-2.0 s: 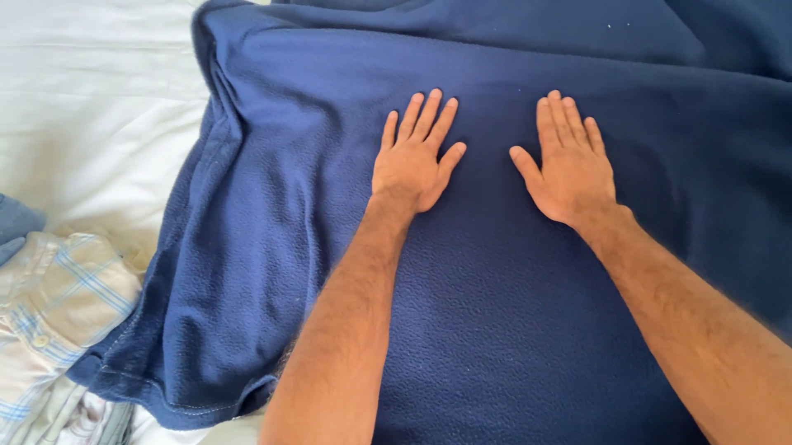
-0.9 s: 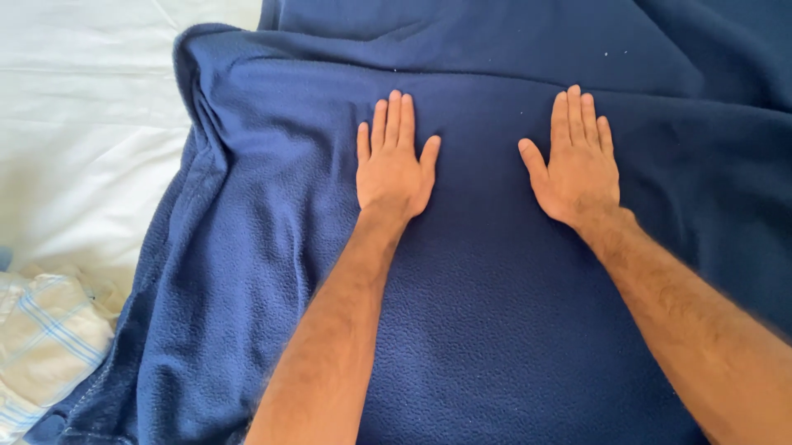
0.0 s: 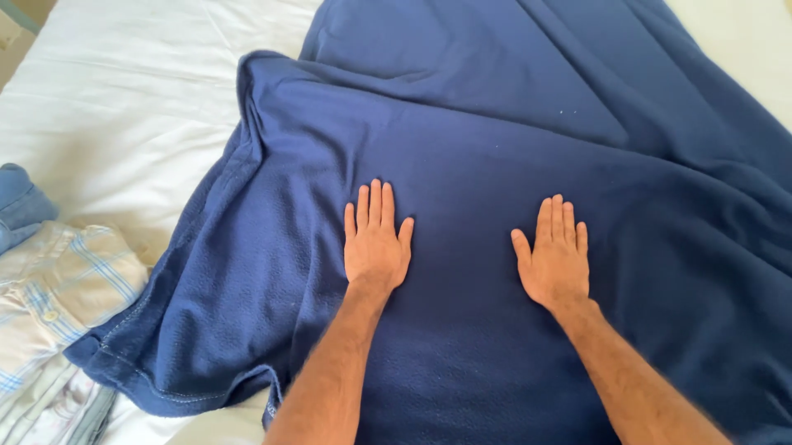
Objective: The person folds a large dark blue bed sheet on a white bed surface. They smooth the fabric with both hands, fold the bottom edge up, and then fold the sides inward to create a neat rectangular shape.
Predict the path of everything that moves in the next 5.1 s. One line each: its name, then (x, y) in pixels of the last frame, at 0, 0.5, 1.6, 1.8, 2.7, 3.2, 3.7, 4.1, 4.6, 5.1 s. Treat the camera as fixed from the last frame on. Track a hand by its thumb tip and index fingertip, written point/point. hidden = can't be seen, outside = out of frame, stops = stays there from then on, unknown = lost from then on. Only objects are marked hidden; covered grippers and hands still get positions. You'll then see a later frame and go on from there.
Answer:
left hand: (411, 220)/(386, 183) (411, 253)/(383, 217) (430, 313)/(403, 271) (433, 318)/(416, 270) (338, 292)/(287, 267) (448, 349)/(434, 299) (411, 316)/(392, 279) (390, 306)/(353, 277) (448, 299)/(434, 256) (399, 249)/(362, 214)
right hand: (518, 233)/(551, 200) (522, 267)/(558, 233) (527, 318)/(551, 278) (518, 327)/(535, 284) (553, 334)/(601, 304) (496, 360)/(522, 311) (504, 353)/(538, 306) (520, 341)/(568, 304) (482, 301)/(510, 257) (492, 260)/(525, 223)

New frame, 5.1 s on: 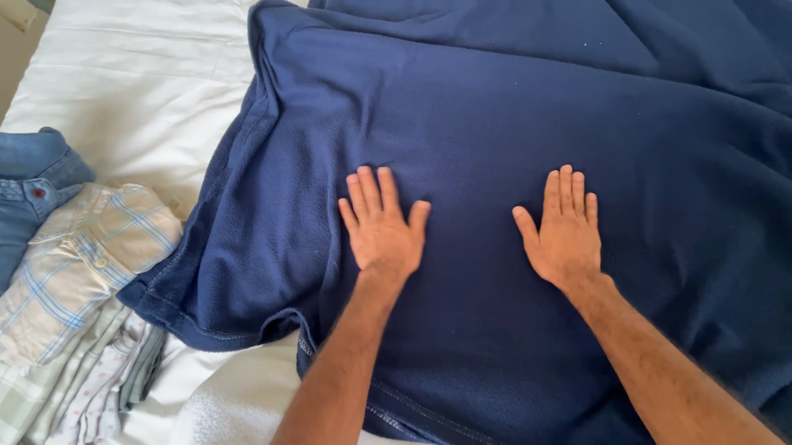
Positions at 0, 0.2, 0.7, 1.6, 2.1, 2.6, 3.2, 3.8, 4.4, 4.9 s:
left hand: (421, 201)/(383, 167) (470, 204)/(458, 162) (434, 181)/(417, 142) (398, 223)/(371, 187) (399, 242)/(367, 207) (407, 263)/(371, 228) (415, 279)/(378, 243) (485, 327)/(475, 282) (475, 335)/(443, 289) (494, 370)/(474, 318)
right hand: (517, 208)/(551, 169) (492, 213)/(508, 169) (509, 194)/(534, 151) (526, 236)/(555, 195) (531, 251)/(562, 210) (535, 274)/(567, 233) (539, 291)/(573, 251) (502, 333)/(515, 285) (516, 338)/(524, 297) (507, 365)/(521, 320)

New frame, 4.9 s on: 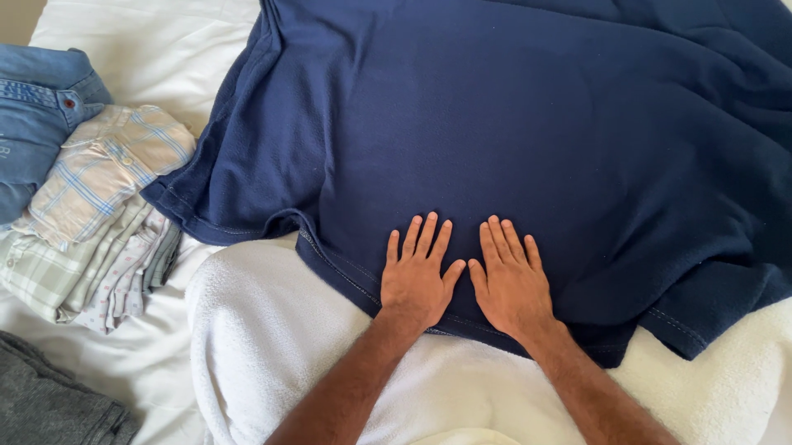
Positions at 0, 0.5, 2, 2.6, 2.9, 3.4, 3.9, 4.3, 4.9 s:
left hand: (462, 263)/(447, 222) (468, 270)/(450, 228) (389, 241)/(333, 219) (426, 224)/(409, 181) (412, 210)/(394, 173) (407, 189)/(373, 153) (396, 166)/(376, 129) (365, 159)/(330, 129) (404, 162)/(390, 126)
right hand: (474, 262)/(489, 226) (480, 268)/(500, 231) (500, 267)/(554, 243) (476, 235)/(501, 196) (487, 230)/(511, 189) (490, 203)/(526, 168) (484, 183)/(511, 145) (497, 180)/(534, 146) (496, 164)/(525, 126)

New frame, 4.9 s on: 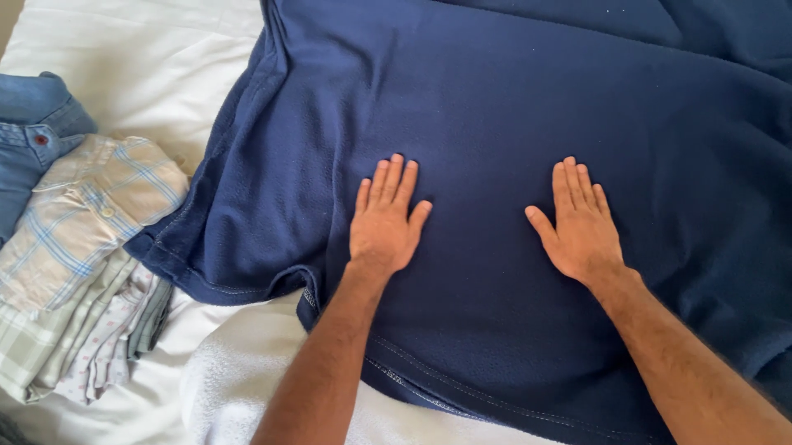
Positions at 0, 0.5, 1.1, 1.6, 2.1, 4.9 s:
dark blue fleece sheet: (495, 192) (495, 192) (495, 192) (495, 192) (495, 192) (546, 172)
left hand: (428, 205)/(412, 163) (397, 194)/(359, 159) (405, 229)/(367, 190) (458, 285)/(421, 240) (487, 339)/(476, 288) (483, 372)/(499, 351)
right hand: (531, 208)/(563, 165) (546, 210)/(591, 175) (541, 249)/(587, 212) (513, 303)/(551, 256) (498, 343)/(512, 296) (720, 297)/(725, 257)

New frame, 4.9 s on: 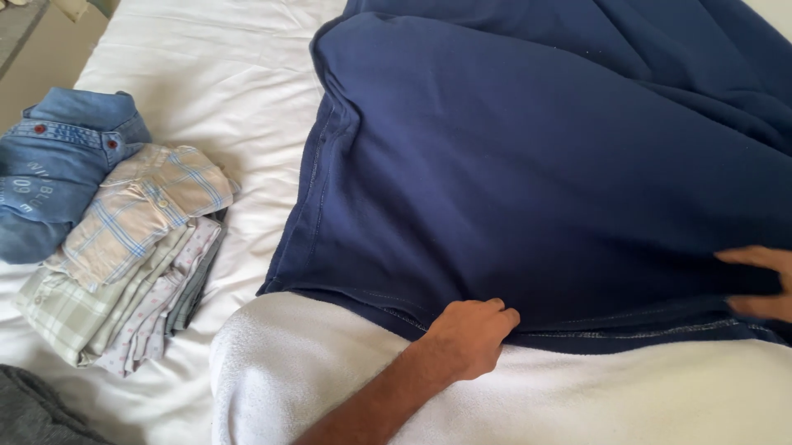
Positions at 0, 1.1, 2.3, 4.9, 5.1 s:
dark blue fleece sheet: (544, 173) (535, 169) (530, 157) (543, 134) (543, 134)
left hand: (493, 340)/(507, 324) (308, 208)/(297, 206) (297, 239)/(244, 224) (287, 237)/(296, 235) (283, 240)/(287, 233)
right hand: (704, 283)/(705, 247) (529, 288)/(532, 258) (501, 335)/(492, 298) (765, 274)/(745, 269) (750, 290)/(719, 279)

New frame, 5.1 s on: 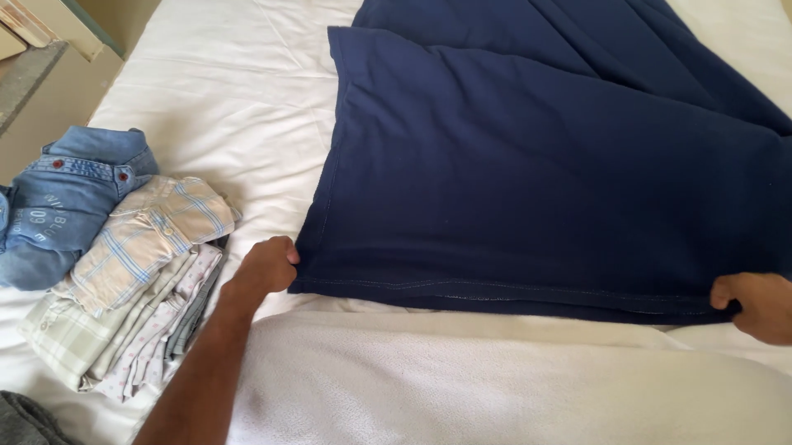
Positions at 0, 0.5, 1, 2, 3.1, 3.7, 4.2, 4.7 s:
dark blue fleece sheet: (538, 161) (526, 171) (531, 173) (544, 179) (511, 183) stops
left hand: (285, 267)/(290, 259) (448, 253)/(447, 215) (412, 298)/(402, 211) (397, 307)/(405, 297) (293, 250)/(275, 215) (389, 210)/(371, 179) (435, 228)/(421, 192) (385, 209)/(366, 180)
right hand: (747, 311)/(717, 300) (494, 241)/(503, 207) (521, 254)/(545, 220) (529, 316)/(504, 290) (514, 263)/(532, 228) (499, 232)/(523, 197) (474, 231)/(495, 198) (479, 232)/(500, 198)

